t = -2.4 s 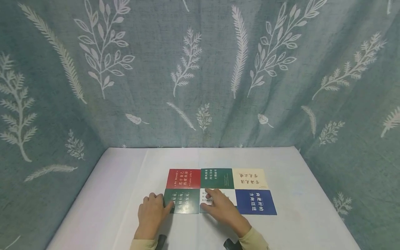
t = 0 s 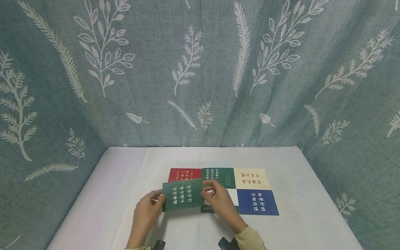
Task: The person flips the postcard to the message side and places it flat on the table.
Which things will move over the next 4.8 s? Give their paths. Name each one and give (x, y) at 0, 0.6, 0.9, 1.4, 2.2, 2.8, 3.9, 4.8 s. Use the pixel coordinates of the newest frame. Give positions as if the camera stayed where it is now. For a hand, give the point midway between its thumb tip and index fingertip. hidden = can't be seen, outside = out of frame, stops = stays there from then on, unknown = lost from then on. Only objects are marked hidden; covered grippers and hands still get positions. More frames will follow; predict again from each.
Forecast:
right hand: (197, 187) (198, 186) (198, 187) (198, 188) (201, 187) (198, 187) (195, 194) (194, 197)

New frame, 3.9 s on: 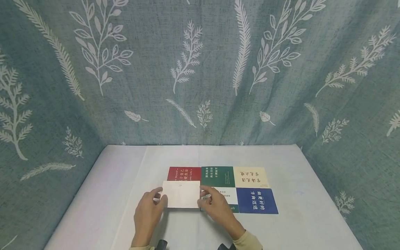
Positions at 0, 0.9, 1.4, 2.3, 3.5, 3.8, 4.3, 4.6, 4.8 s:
left hand: (158, 191) (160, 196) (160, 196) (187, 193) (197, 197) stops
right hand: (194, 193) (193, 196) (193, 197) (226, 183) (231, 197) (232, 197) (234, 197) (231, 197) (230, 196)

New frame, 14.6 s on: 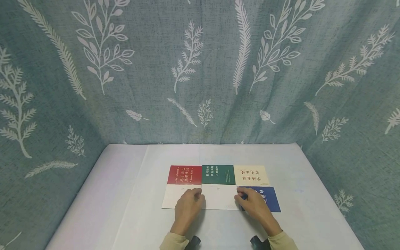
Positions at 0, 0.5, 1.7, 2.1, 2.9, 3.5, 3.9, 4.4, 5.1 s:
blue postcard with white lettering: (260, 199) (260, 199) (259, 199) (259, 199) (260, 197) (265, 192) (256, 193) stops
left hand: (196, 193) (201, 192) (240, 198) (239, 199) (238, 198) (229, 189) stops
right hand: (231, 192) (238, 189) (272, 193) (269, 194) (272, 190) (277, 189) (268, 189) stops

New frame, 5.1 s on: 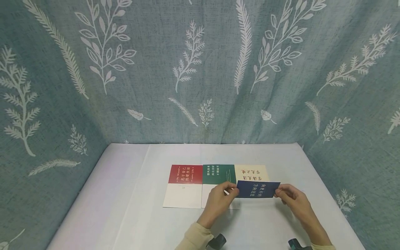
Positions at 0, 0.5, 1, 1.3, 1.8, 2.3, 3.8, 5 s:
blue postcard with white lettering: (257, 190) (256, 187) (257, 193) (255, 193) (255, 191) (258, 190) (258, 198) (256, 198)
left hand: (233, 188) (232, 188) (230, 189) (229, 189) (228, 184) (232, 185) (232, 193) (183, 171)
right hand: (269, 188) (269, 187) (271, 189) (267, 187) (268, 186) (270, 187) (269, 194) (232, 173)

